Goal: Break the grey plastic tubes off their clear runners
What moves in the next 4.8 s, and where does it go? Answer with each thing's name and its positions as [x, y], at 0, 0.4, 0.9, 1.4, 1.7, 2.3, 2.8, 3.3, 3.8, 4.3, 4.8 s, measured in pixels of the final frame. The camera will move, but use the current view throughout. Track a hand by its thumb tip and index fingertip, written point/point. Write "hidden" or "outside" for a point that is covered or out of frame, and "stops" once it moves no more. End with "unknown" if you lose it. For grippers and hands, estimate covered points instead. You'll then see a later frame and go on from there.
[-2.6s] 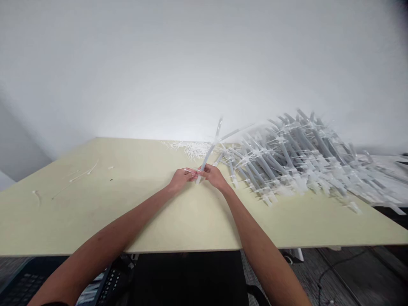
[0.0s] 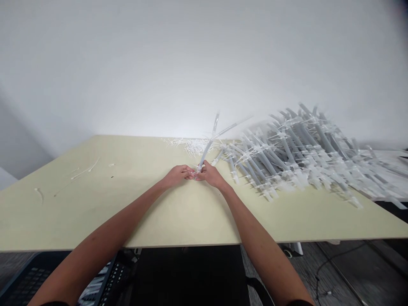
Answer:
Y-shaped grey plastic tube assembly: [210, 143] [207, 140] [208, 142] [210, 144] [209, 143] [208, 142] [211, 145] [216, 146] [218, 148] stops
right hand: [195, 174]/[200, 169] [195, 172]/[197, 168] [195, 169]/[197, 167] [196, 169]/[197, 167] [195, 169]/[196, 168] [193, 175]/[196, 168] [196, 169]/[197, 168] [197, 165]/[195, 164] [195, 167]/[196, 165] [198, 164]/[196, 162] [198, 164]/[196, 161]

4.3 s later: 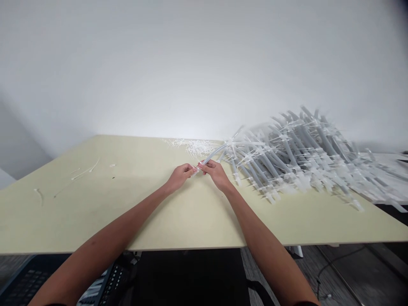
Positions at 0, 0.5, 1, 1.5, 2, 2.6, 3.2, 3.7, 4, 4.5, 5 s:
Y-shaped grey plastic tube assembly: [222, 148] [222, 150] [224, 149] [230, 146] [232, 148] [231, 146] [233, 149] [232, 150] [234, 153] stops
left hand: [196, 169]/[194, 173] [195, 167]/[195, 174] [195, 167]/[195, 173] [198, 167]/[197, 165] [196, 167]/[196, 164] [197, 166]/[196, 165] [196, 164]/[196, 165] [195, 163]/[194, 165] [193, 162]/[193, 164] [198, 165]/[196, 162] [198, 165]/[196, 163]
right hand: [201, 165]/[199, 164] [202, 166]/[199, 162] [202, 166]/[199, 162] [209, 161]/[206, 157] [207, 162]/[205, 158] [205, 163]/[202, 158] [204, 164]/[202, 159] [203, 164]/[201, 158] [210, 156]/[205, 155] [206, 159]/[202, 158] [206, 160]/[205, 158]

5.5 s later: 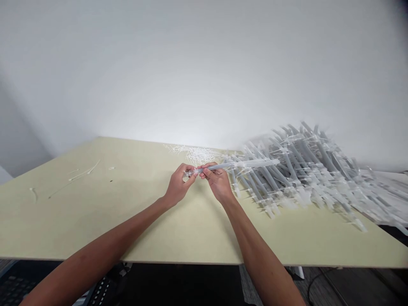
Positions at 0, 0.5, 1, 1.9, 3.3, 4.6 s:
Y-shaped grey plastic tube assembly: [232, 165] [230, 162] [226, 160] [229, 157] [213, 172] [207, 175]
left hand: [196, 173]/[196, 172] [195, 172]/[194, 169] [194, 171]/[194, 172] [241, 209]/[269, 193] [210, 167]/[207, 177] [199, 177]/[197, 193]
right hand: [206, 169]/[205, 167] [205, 168]/[204, 168] [205, 167]/[203, 170] [233, 149]/[223, 163] [215, 173]/[208, 172] [206, 177]/[204, 181]

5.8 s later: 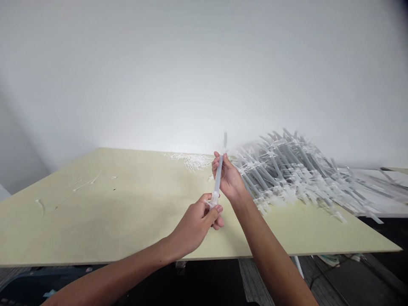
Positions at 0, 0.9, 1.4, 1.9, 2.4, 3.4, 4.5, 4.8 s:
Y-shaped grey plastic tube assembly: [221, 164] [217, 166] [216, 167] [216, 168] [227, 168] [234, 171] stops
left hand: [223, 205]/[223, 202] [229, 200]/[226, 199] [230, 190]/[229, 195] [220, 185]/[221, 200] [203, 182]/[200, 183] [201, 181]/[199, 187] [196, 187]/[196, 184] [197, 187]/[196, 187]
right hand: [224, 155]/[219, 152] [218, 158]/[211, 157] [218, 158]/[209, 159] [218, 162]/[209, 162] [215, 175]/[214, 172] [216, 176]/[217, 173] [221, 174]/[221, 173] [221, 175]/[222, 175]

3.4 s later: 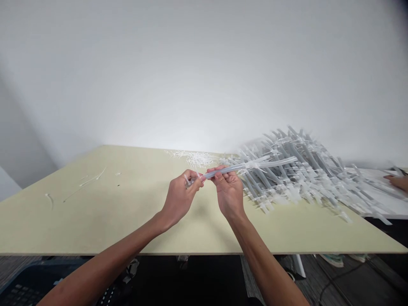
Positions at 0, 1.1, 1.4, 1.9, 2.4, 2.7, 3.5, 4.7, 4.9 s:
Y-shaped grey plastic tube assembly: [236, 167] [234, 167] [236, 167] [237, 168] [233, 164] [213, 166] [200, 177] [211, 175] [214, 174]
left hand: [203, 177]/[202, 182] [198, 182]/[198, 180] [199, 182]/[198, 182] [199, 180]/[197, 184] [200, 181]/[195, 184] [212, 188]/[200, 185] [198, 163]/[205, 169] [212, 171]/[212, 176] [214, 172]/[215, 177]
right hand: [218, 172]/[219, 169] [223, 170]/[223, 169] [223, 171]/[224, 171] [222, 171]/[225, 171] [221, 168]/[221, 166] [216, 161]/[211, 161] [199, 191]/[194, 191] [220, 171]/[210, 162] [218, 168]/[207, 164]

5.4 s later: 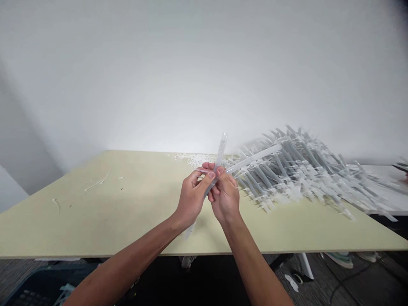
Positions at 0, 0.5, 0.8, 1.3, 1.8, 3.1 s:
Y-shaped grey plastic tube assembly: [215, 176] [206, 177] [212, 181] [209, 181] [218, 175] [215, 180]
left hand: [214, 173]/[218, 177] [207, 169]/[212, 165] [219, 178]/[221, 167] [211, 189]/[215, 181] [221, 168]/[227, 175] [216, 185]/[220, 188]
right hand: [219, 168]/[208, 166] [214, 172]/[210, 165] [215, 166]/[210, 163] [213, 167]/[210, 168] [215, 160]/[205, 163] [218, 174]/[212, 175]

